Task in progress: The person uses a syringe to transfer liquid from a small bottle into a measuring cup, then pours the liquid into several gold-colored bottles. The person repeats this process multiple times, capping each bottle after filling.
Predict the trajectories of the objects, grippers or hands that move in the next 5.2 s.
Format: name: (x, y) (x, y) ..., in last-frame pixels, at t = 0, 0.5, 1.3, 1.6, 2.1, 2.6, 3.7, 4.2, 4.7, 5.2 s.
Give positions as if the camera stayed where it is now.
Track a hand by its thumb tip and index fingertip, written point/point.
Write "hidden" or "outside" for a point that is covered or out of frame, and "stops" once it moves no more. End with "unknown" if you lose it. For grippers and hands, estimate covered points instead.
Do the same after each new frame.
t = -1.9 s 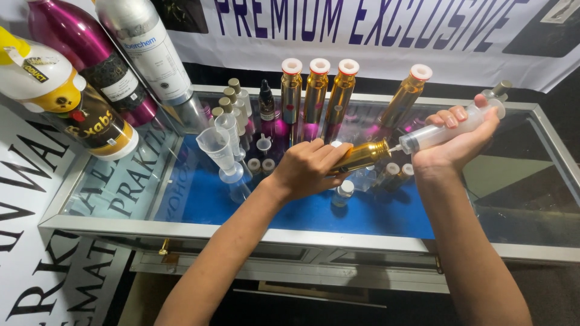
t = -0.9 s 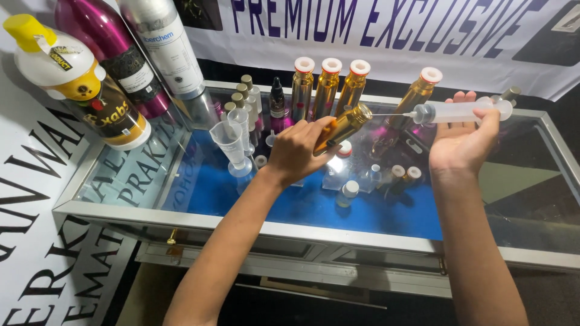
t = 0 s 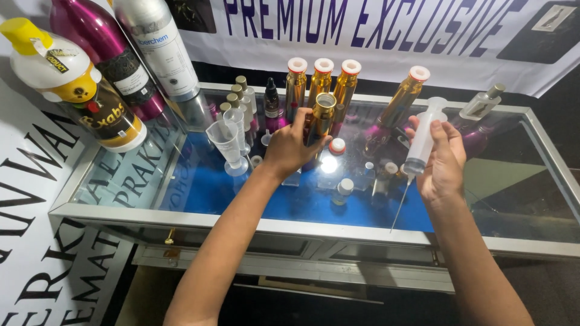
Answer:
open gold metal bottle: (320, 120) (318, 121) (322, 111) stops
large plastic syringe with needle: (424, 140) (389, 139) (382, 145) (381, 147) (381, 147) (381, 147) (381, 147) (381, 147) (372, 140) (370, 131)
small clear conical measuring cup: (237, 126) (237, 126) (237, 126) (237, 126) (237, 126) (237, 126) (333, 140) (332, 142) (329, 140) (326, 138)
left hand: (330, 141)/(316, 115) (329, 144)/(315, 115) (331, 134)/(315, 103) (327, 137)/(306, 112) (342, 177)/(325, 173) (334, 173)/(317, 171) (334, 155)/(317, 127) (333, 158)/(327, 145) (332, 159)/(323, 139) (323, 152)/(316, 141)
right hand: (437, 118)/(441, 121) (378, 137)/(389, 115) (374, 152)/(373, 132) (354, 164)/(352, 156) (308, 179)/(306, 177) (307, 172)/(310, 173) (338, 180)/(326, 165) (374, 146)/(366, 124) (359, 134)/(356, 111) (372, 108)/(375, 97)

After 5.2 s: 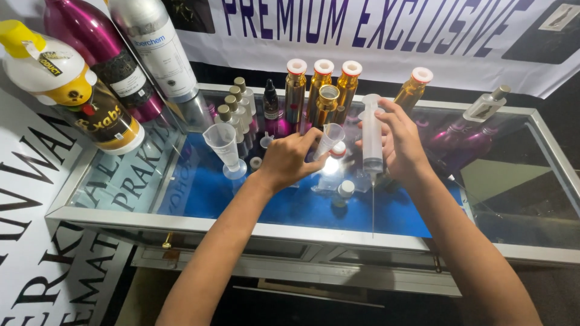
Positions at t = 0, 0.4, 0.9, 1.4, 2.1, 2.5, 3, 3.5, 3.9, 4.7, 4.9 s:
large plastic syringe with needle: (372, 138) (389, 129) (431, 116) (433, 121) (440, 137) stops
small clear conical measuring cup: (327, 142) (324, 142) (325, 140) (335, 145) stops
right hand: (375, 111)/(377, 99) (412, 110)/(420, 104) (456, 114)/(455, 110) (470, 119)/(459, 103) (490, 134)/(459, 127) (490, 136)/(460, 124) (488, 133)/(462, 123) stops

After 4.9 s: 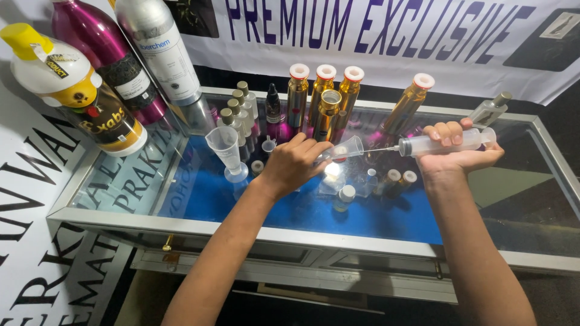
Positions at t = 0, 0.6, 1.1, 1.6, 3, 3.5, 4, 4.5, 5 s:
large plastic syringe with needle: (444, 142) (443, 142) (444, 140) (445, 127) (447, 117) (444, 126) (442, 128) (442, 128) (447, 126)
small clear conical measuring cup: (342, 150) (341, 150) (341, 149) (332, 145) (336, 142) (352, 156) (356, 157) (355, 158) (336, 143)
left hand: (329, 159)/(328, 145) (329, 159)/(328, 146) (329, 159)/(328, 145) (331, 162)/(319, 145) (323, 157)/(326, 138) (335, 165)/(339, 152) (337, 167)/(340, 153) (338, 168)/(340, 153) (333, 166)/(327, 146)
right hand: (490, 138)/(467, 127) (486, 138)/(466, 127) (487, 137)/(466, 126) (474, 129)/(465, 115) (485, 104)/(473, 99) (486, 109)/(473, 102) (483, 110)/(468, 102) (485, 110)/(469, 103) (468, 125)/(468, 116)

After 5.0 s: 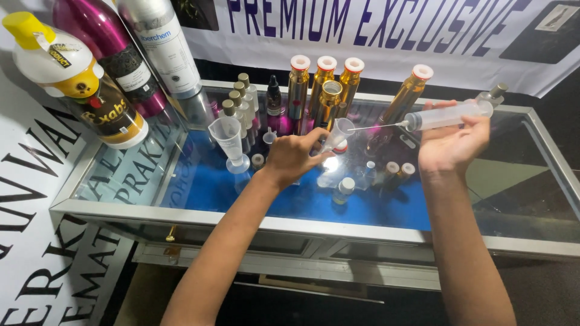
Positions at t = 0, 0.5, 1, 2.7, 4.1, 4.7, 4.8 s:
open gold metal bottle: (327, 105) (327, 105) (327, 105) (327, 105) (326, 113) (324, 121) (324, 123)
large plastic syringe with needle: (446, 116) (433, 128) (385, 140) (384, 145) (379, 133) (390, 127) (394, 127)
small clear conical measuring cup: (336, 136) (326, 137) (326, 136) (247, 125) stops
left hand: (333, 158)/(327, 138) (328, 156)/(323, 133) (326, 157)/(321, 136) (340, 167)/(321, 166) (335, 130)/(323, 101) (333, 135)/(324, 112) (333, 135)/(325, 113)
right hand: (466, 116)/(466, 107) (441, 118)/(448, 112) (379, 143)/(386, 117) (306, 168)/(309, 160) (370, 144)/(365, 117) (401, 107)/(389, 91) (414, 105)/(398, 92)

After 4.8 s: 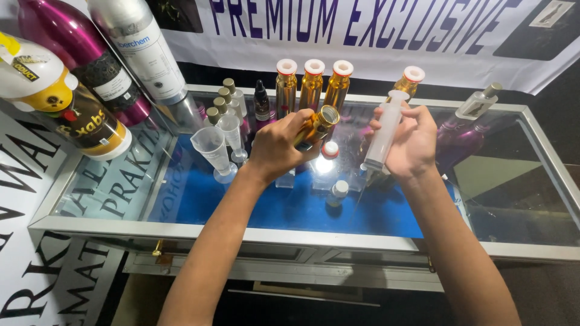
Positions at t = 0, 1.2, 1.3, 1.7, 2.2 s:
open gold metal bottle: (314, 129) (322, 137) stops
large plastic syringe with needle: (385, 133) (452, 135) stops
left hand: (323, 141)/(314, 119) (332, 148)/(323, 125) stops
right hand: (405, 109)/(390, 94) (498, 135)/(476, 127) stops

